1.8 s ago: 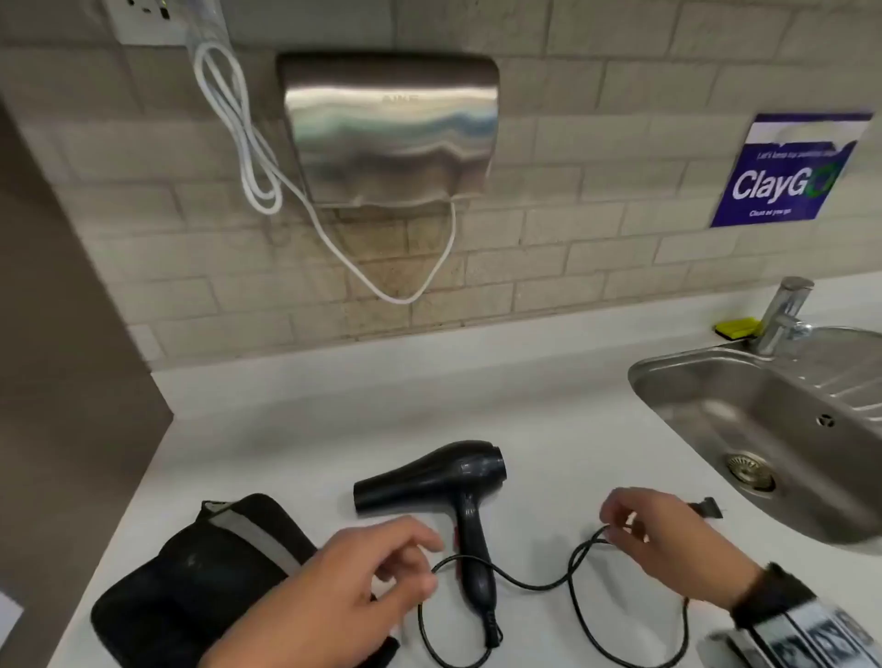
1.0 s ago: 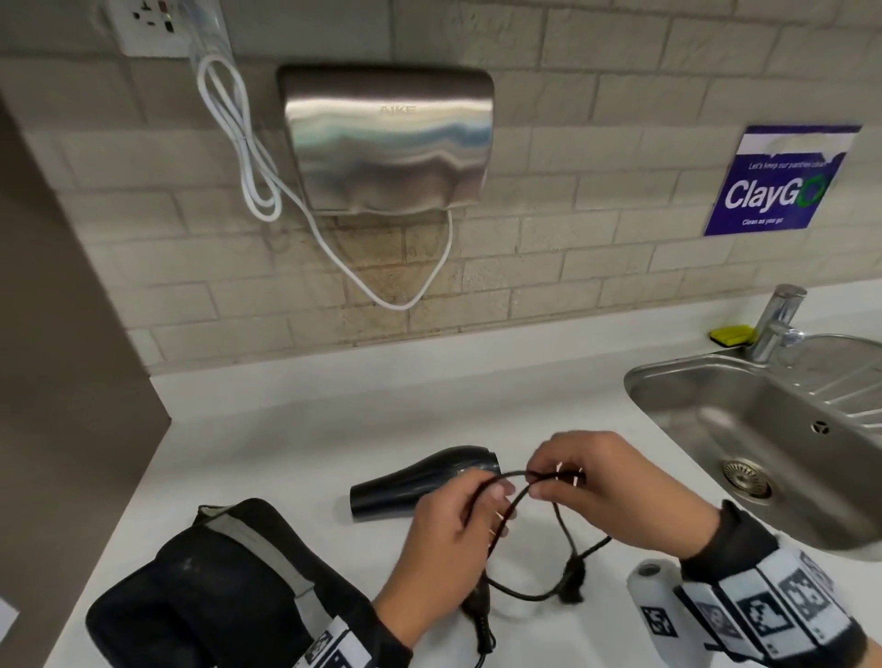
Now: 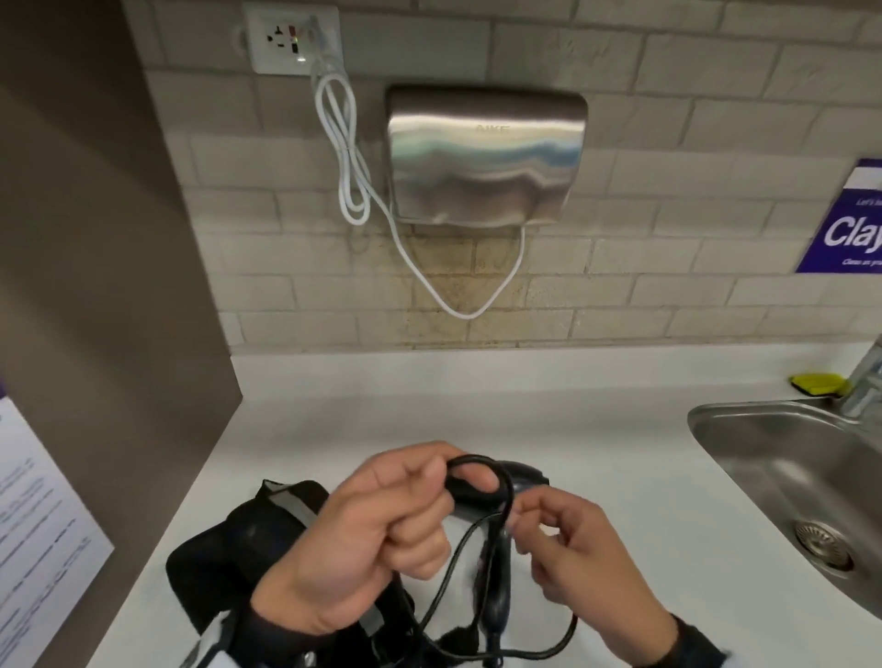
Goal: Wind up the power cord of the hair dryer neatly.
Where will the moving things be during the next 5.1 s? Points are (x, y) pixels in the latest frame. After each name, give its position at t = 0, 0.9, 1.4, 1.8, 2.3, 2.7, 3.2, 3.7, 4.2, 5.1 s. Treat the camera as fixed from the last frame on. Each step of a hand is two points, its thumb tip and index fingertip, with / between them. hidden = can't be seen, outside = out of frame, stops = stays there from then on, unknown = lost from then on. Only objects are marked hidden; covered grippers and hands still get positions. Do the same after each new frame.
black hair dryer: (493, 493) (493, 493) (493, 493) (493, 493) (493, 493) (488, 497) (493, 493) (494, 487) (480, 507) (433, 568)
black power cord: (489, 516) (471, 397) (514, 429) (490, 410) (465, 387) (434, 392) (471, 455) (436, 441) (426, 375) (389, 464)
left hand: (447, 464)/(487, 480) (445, 394)/(462, 435) (415, 482)/(393, 531) (454, 392)/(423, 449) (335, 422)/(315, 464) (453, 376)/(434, 428) (395, 505)/(393, 540) (408, 453)/(418, 520) (374, 458)/(409, 463) (347, 417)/(378, 396)
right hand: (510, 518)/(508, 528) (470, 427)/(452, 419) (712, 374)/(695, 380) (546, 454)/(542, 444) (637, 341)/(617, 385) (423, 434)/(418, 373) (544, 420)/(539, 428) (442, 434)/(444, 437) (490, 333)/(484, 345) (490, 619)/(457, 562)

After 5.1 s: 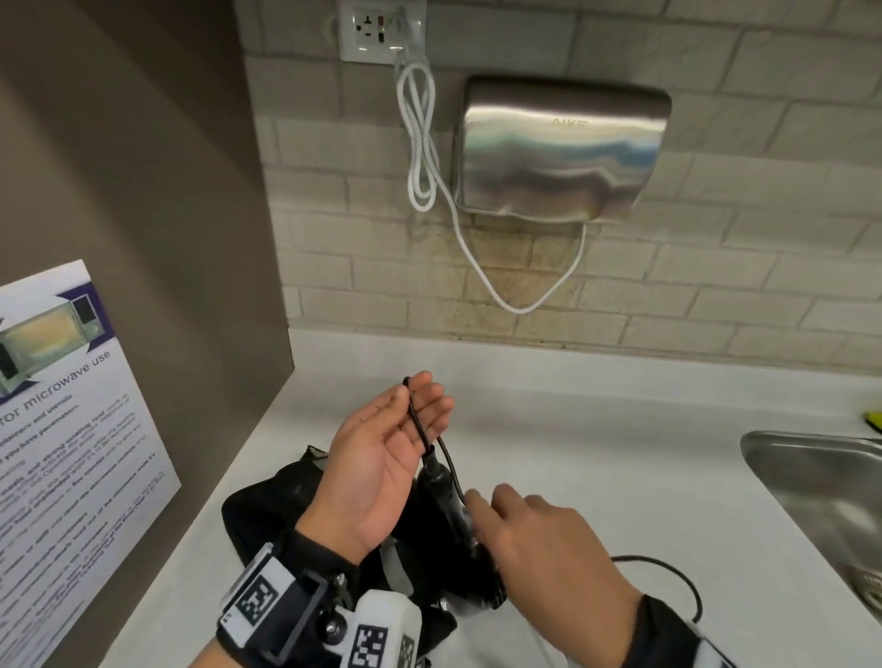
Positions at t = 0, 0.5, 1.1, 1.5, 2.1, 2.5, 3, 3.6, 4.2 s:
black hair dryer: (462, 551) (474, 561) (471, 559) (468, 549) (466, 549) (466, 557) (468, 558) (471, 553) (480, 546)
black power cord: (436, 441) (452, 437) (458, 422) (439, 415) (429, 420) (443, 446) (468, 429) (449, 408) (463, 397)
left hand: (403, 390)/(433, 374) (446, 409)/(485, 407) (438, 409)/(462, 431) (402, 394)/(430, 404) (396, 396)/(426, 380) (446, 414)/(473, 411) (463, 432)/(498, 426) (416, 398)/(454, 387) (429, 402)/(464, 394)
right hand: (521, 603)/(493, 544) (483, 466)/(446, 462) (466, 403)/(466, 408) (487, 478)/(467, 464) (508, 532)/(488, 509) (476, 485)/(444, 478) (491, 408)/(477, 403) (500, 473)/(477, 478) outside/(589, 636)

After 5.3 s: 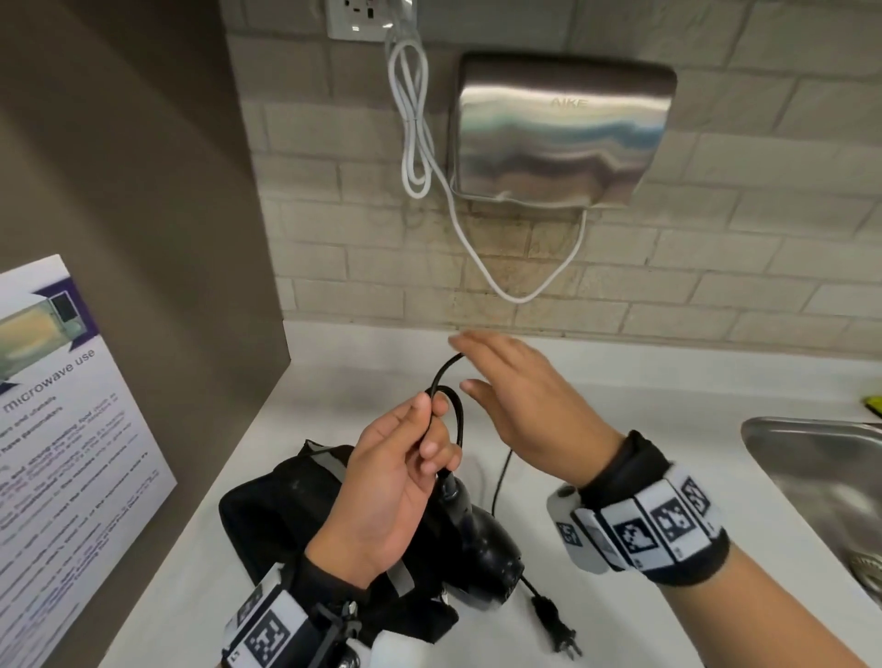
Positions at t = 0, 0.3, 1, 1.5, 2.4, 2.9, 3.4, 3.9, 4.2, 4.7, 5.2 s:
black power cord: (445, 402) (429, 403) (468, 432) (461, 441) (470, 432) (466, 427) (505, 458) (489, 445) (490, 443) (482, 438) (476, 447)
left hand: (424, 396)/(447, 411) (399, 394)/(432, 373) (469, 422)/(507, 407) (462, 436)/(478, 455) (470, 448)/(483, 426) (448, 425)/(465, 405) (482, 449)/(500, 441) (470, 438)/(472, 401) (473, 431)/(491, 421) (460, 413)/(489, 436) (461, 420)/(480, 429)
right hand: (466, 382)/(454, 340) (460, 434)/(434, 399) (483, 440)/(472, 456) (476, 431)/(448, 418) (495, 411)/(485, 443) (507, 451)/(507, 426) (552, 376)/(537, 370) (482, 456)/(477, 457) (488, 458)/(497, 461) (472, 467)/(493, 442) (501, 426)/(493, 477)

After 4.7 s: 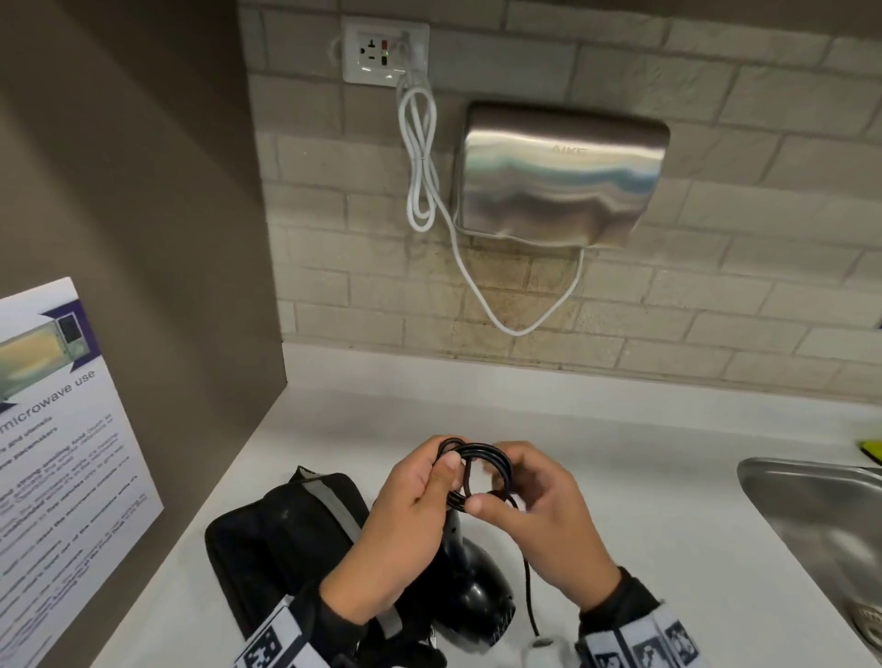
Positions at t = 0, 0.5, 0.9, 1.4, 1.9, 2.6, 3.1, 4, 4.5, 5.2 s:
black power cord: (477, 474) (471, 483) (495, 490) (496, 482) (486, 469) (494, 468) (479, 460) (491, 471) (490, 476) (475, 470)
left hand: (456, 448)/(484, 473) (457, 455)/(475, 465) (475, 462)/(492, 466) (477, 468)/(491, 459) (469, 454)/(479, 443) (481, 460)/(489, 445) (464, 446)/(477, 434) (467, 456)/(491, 449) (493, 470)/(488, 461) (464, 458)/(475, 461)
right hand: (466, 504)/(488, 479) (496, 464)/(487, 515) (532, 517)/(509, 524) (585, 515)/(544, 514) (703, 492)/(636, 471) (749, 371)/(710, 336) (639, 459)/(630, 416) (480, 431)/(485, 462) (483, 406)/(491, 449) (481, 466)/(466, 448)

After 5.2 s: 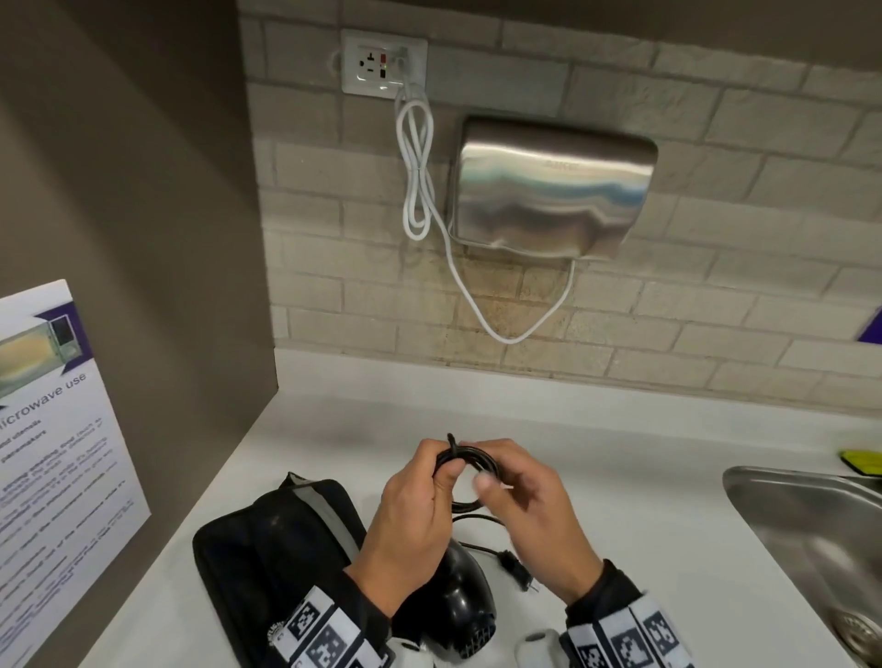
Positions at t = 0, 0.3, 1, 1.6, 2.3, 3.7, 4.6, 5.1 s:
black hair dryer: (453, 603) (456, 595) (462, 590) (465, 588) (463, 589) (464, 596) (456, 592) (454, 592)
black power cord: (467, 477) (458, 475) (474, 476) (462, 468) (474, 483) (490, 482) (460, 469) (460, 477)
left hand: (457, 464)/(467, 467) (450, 462)/(443, 437) (461, 452)/(479, 458) (463, 454)/(473, 455) (472, 493)/(476, 448) (513, 524)/(495, 453) (484, 489)/(466, 442) (484, 493)/(466, 439)
right hand: (473, 472)/(458, 455) (467, 479)/(456, 476) (479, 491)/(478, 491) (479, 477)/(479, 480) (549, 463)/(533, 465) (578, 359)/(585, 348) (514, 384)/(529, 372) (596, 351)/(549, 356)

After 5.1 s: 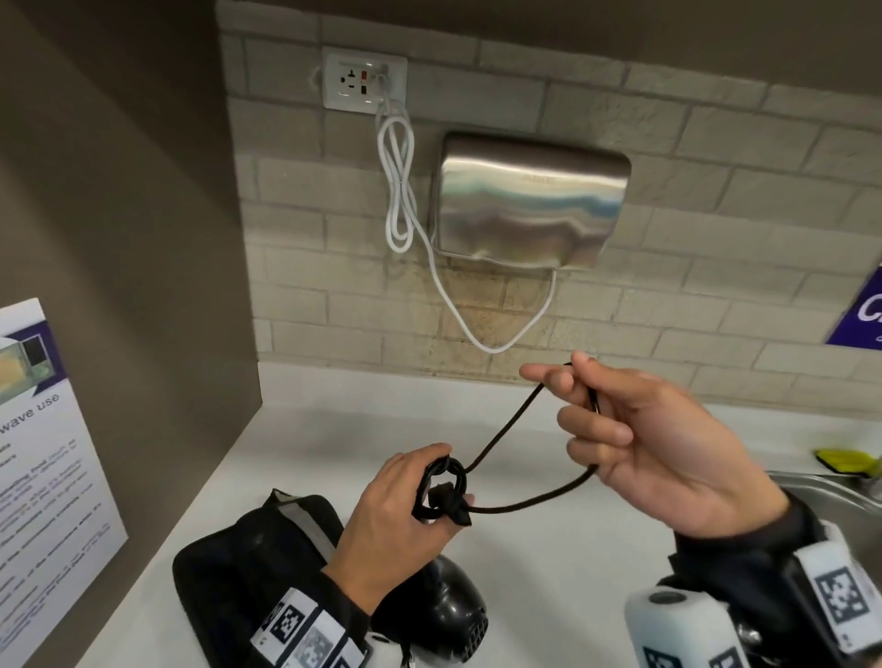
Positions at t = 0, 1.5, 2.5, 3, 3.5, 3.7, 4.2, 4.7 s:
black hair dryer: (441, 606) (440, 594) (442, 597) (448, 602) (448, 597) (447, 590) (444, 578) (454, 593)
black power cord: (445, 489) (431, 483) (446, 484) (444, 483) (445, 480) (447, 475) (443, 460) (451, 481)
left hand: (470, 504)/(451, 450) (427, 460)/(435, 455) (440, 474)/(448, 467) (447, 470)/(446, 464) (453, 468)/(460, 449) (452, 464)/(458, 447) (447, 442)/(458, 436) (473, 503)/(470, 450)
right hand: (575, 361)/(530, 367) (560, 443)/(554, 429) (459, 444)/(460, 446) (455, 484)/(449, 458) (451, 478)/(481, 452) (455, 476)/(495, 457) (456, 466)/(460, 456) (476, 453)/(480, 493)

